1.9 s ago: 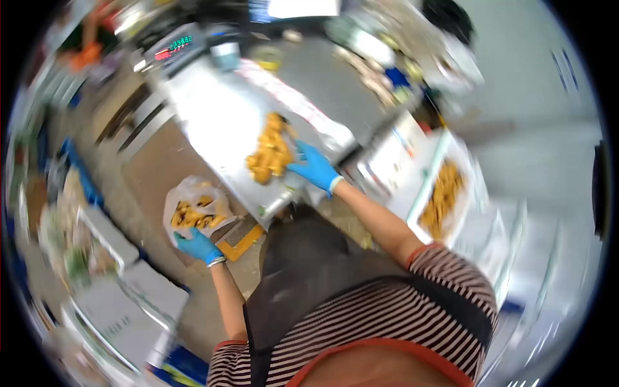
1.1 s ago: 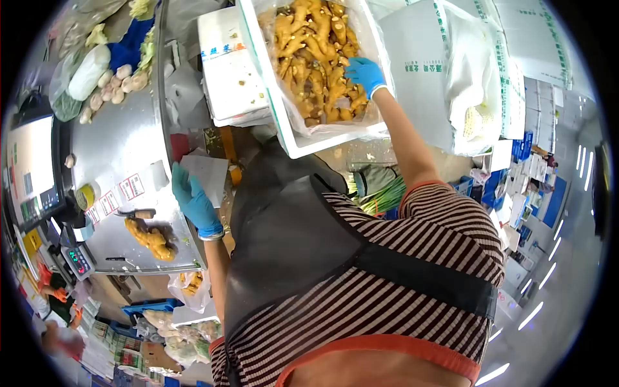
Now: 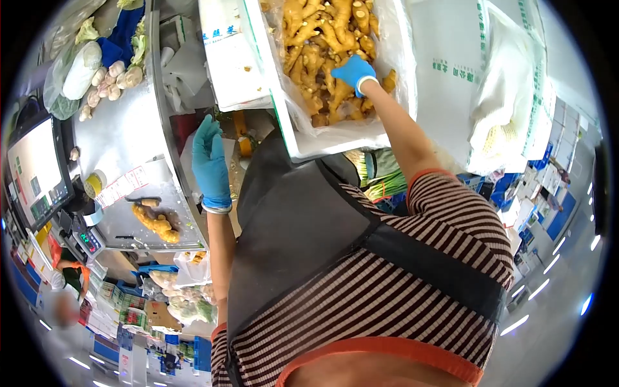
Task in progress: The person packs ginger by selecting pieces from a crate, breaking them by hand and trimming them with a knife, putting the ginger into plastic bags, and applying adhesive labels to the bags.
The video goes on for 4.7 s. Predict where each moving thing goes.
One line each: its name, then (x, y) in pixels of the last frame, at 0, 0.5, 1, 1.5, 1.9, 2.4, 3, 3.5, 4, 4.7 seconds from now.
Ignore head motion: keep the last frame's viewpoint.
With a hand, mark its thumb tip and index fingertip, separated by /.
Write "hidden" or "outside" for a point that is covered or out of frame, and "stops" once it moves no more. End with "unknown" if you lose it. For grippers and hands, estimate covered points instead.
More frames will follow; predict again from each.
plump ginger piece: hidden hidden (316, 53) (314, 54) (300, 57) (244, 90) (179, 211) (195, 262) hidden hidden
small ginger piece: hidden hidden hidden (345, 106) (335, 96) (285, 97) (229, 195) (193, 208) (193, 283) (203, 257)
left hand: (217, 136)/(209, 119) (231, 126)/(225, 110) (242, 136)/(236, 121) (297, 91)/(293, 75) (297, 74)/(296, 65) (252, 98)/(252, 89) (181, 221)/(173, 223) (192, 264)/(192, 263) (200, 275)/(198, 271) (199, 257)/(200, 255)
right hand: (332, 72)/(354, 65) outside (341, 79)/(346, 59) (349, 110)/(314, 112) (343, 113)/(337, 111) (280, 106)/(274, 88) (226, 205)/(224, 191) (195, 216)/(183, 199) (188, 288)/(185, 275) (185, 284)/(181, 274)

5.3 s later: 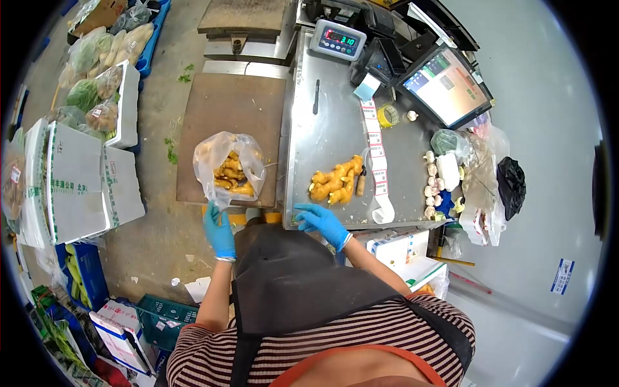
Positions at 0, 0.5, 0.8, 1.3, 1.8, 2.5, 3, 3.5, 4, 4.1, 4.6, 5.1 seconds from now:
translucent plastic bag: (229, 168) (226, 165) (217, 163) (217, 164) (230, 163) (242, 159) (247, 165) (252, 169) (252, 169) (252, 169) (252, 169) (239, 163)
red and white adhesive label: hidden hidden hidden hidden hidden (381, 184) (381, 184) (381, 184) (381, 191) (380, 189) (414, 174) (292, 167)
left hand: (226, 213)/(211, 202) (216, 184)/(215, 188) (186, 167)/(193, 165) (211, 193)/(210, 175) (230, 172)/(231, 172) (239, 156)/(236, 140) (237, 179)/(232, 168) (378, 205)/(375, 210) (381, 204)/(379, 203) (382, 204)/(379, 202) (383, 203)/(380, 202) (241, 156)/(234, 146)
right hand: (304, 214)/(298, 209) (259, 190)/(258, 184) (224, 149)/(229, 120) (240, 168)/(233, 164) (242, 140)/(244, 140) (239, 153)/(233, 154) (244, 151)/(246, 136) (385, 209)/(398, 197) (394, 201)/(393, 195) (394, 198)/(393, 195) (422, 177)/(419, 179) (300, 165)/(299, 153)

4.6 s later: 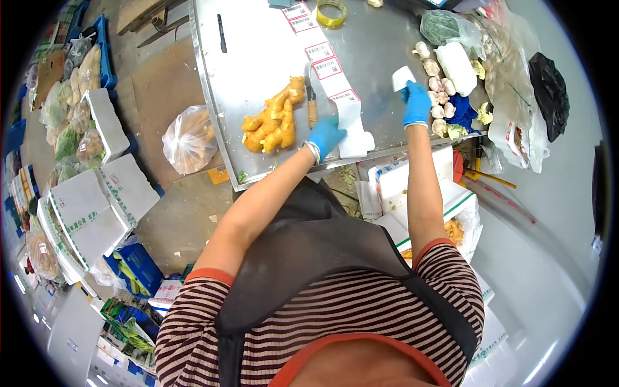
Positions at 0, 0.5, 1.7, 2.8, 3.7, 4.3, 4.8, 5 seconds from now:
translucent plastic bag: (191, 139) (174, 142) (110, 162) (56, 149) (76, 139) (80, 201) hidden hidden
red and white adhesive label: (402, 78) (210, 129) (150, 143) (63, 144) hidden hidden hidden hidden
left hand: (347, 132)/(345, 130) (176, 133)/(167, 127) (103, 144)/(116, 152) (52, 149)/(54, 152) (82, 153)/(84, 153) (173, 178)/(177, 173) (192, 163)/(195, 160) (231, 156)/(234, 158)
right hand: (409, 82)/(406, 85) (194, 135)/(190, 122) (182, 154)/(187, 134) (135, 151)/(140, 149) (142, 194)/(149, 191) (247, 282)/(246, 278) (260, 260)/(260, 254) (288, 240)/(293, 236)

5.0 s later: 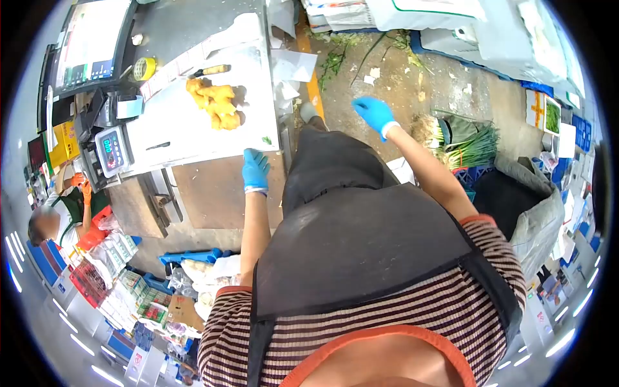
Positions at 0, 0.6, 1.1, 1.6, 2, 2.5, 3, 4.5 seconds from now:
translucent plastic bag: (293, 66) (324, 56) (324, 3) (318, 1) outside outside outside (266, 24)
thick knobby ginger root: hidden hidden hidden hidden hidden hidden outside (285, 27)
left hand: (247, 146)/(257, 145) (273, 100)/(280, 109) outside (272, 28)/(268, 33) outside outside outside (289, 1)/(292, 20)
right hand: (356, 108)/(356, 102) (333, 57)/(340, 56) outside outside outside outside outside outside

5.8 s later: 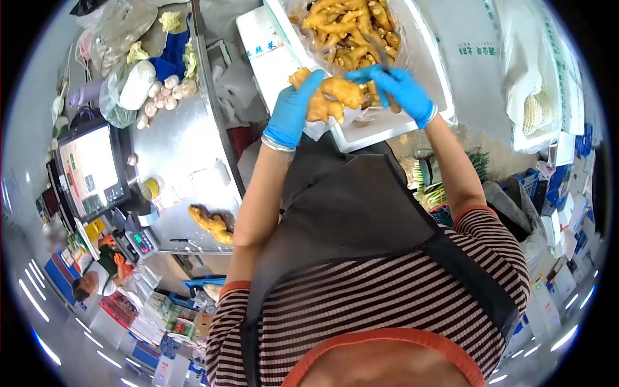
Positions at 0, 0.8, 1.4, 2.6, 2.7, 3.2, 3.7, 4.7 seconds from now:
translucent plastic bag: (321, 124) (209, 163) (195, 177) stops
thick knobby ginger root: (327, 95) (259, 165) (195, 173) stops
curved knife with wooden handle: (385, 70) (248, 151) hidden (357, 66) (360, 67) (404, 87) (353, 80) (286, 79)
stubby ginger piece: hidden hidden hidden hidden hidden (378, 58) (333, 86) (274, 125)
left hand: (317, 75)/(322, 81) (183, 196)/(187, 186) (193, 201)/(187, 204) (303, 129)/(291, 106) (304, 128)/(291, 107) (345, 109)/(338, 89) (316, 73)/(338, 73) (296, 122)/(266, 115)
right hand: (369, 74)/(355, 71) (245, 159)/(255, 168) (269, 121)/(262, 118) (363, 77)/(372, 67) (363, 76)/(373, 66) (394, 59)/(380, 68) (368, 89)/(362, 72) (297, 80)/(272, 66)

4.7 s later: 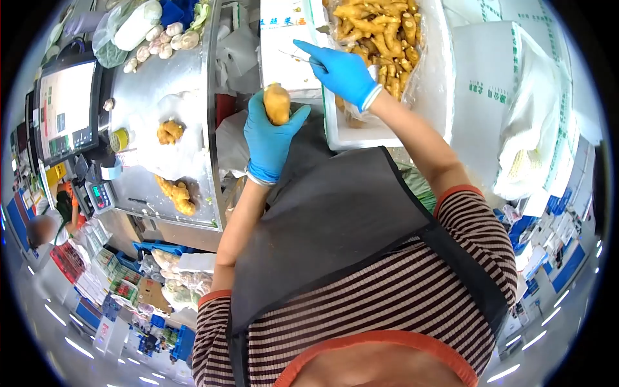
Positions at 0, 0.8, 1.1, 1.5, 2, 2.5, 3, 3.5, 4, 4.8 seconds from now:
curved knife with wooden handle: (305, 59) (376, 75) (399, 87) (428, 75) (361, 72) (357, 67) (351, 55) (375, 76) (430, 107) (366, 92)
stubby ginger piece: (277, 104) (294, 105) (292, 108) (298, 106) (312, 117) (293, 128) (296, 142) (299, 159) (307, 151) (304, 170)
knobby ginger piece: hidden hidden hidden (398, 62) (312, 95) (279, 94) (298, 131) (300, 129) (313, 121) (324, 141)
long branched ginger root: hidden hidden hidden hidden hidden hidden hidden hidden (412, 74) (351, 126)
left hand: (302, 107)/(272, 91) (313, 109)/(308, 85) (311, 108)/(306, 85) (306, 91)/(307, 77) (303, 71)/(318, 75) (294, 86)/(293, 77) (317, 134)/(312, 117) (307, 116)/(308, 122) (326, 107)/(335, 99) (345, 159)/(349, 145)
right hand: (314, 64)/(294, 41) (393, 82)/(389, 79) (408, 96)/(403, 91) (410, 66)/(411, 76) (366, 75)/(368, 64) (331, 83)/(323, 77) (359, 65)/(356, 49) (375, 91)/(385, 85) (436, 85)/(428, 77) (348, 97)/(339, 95)

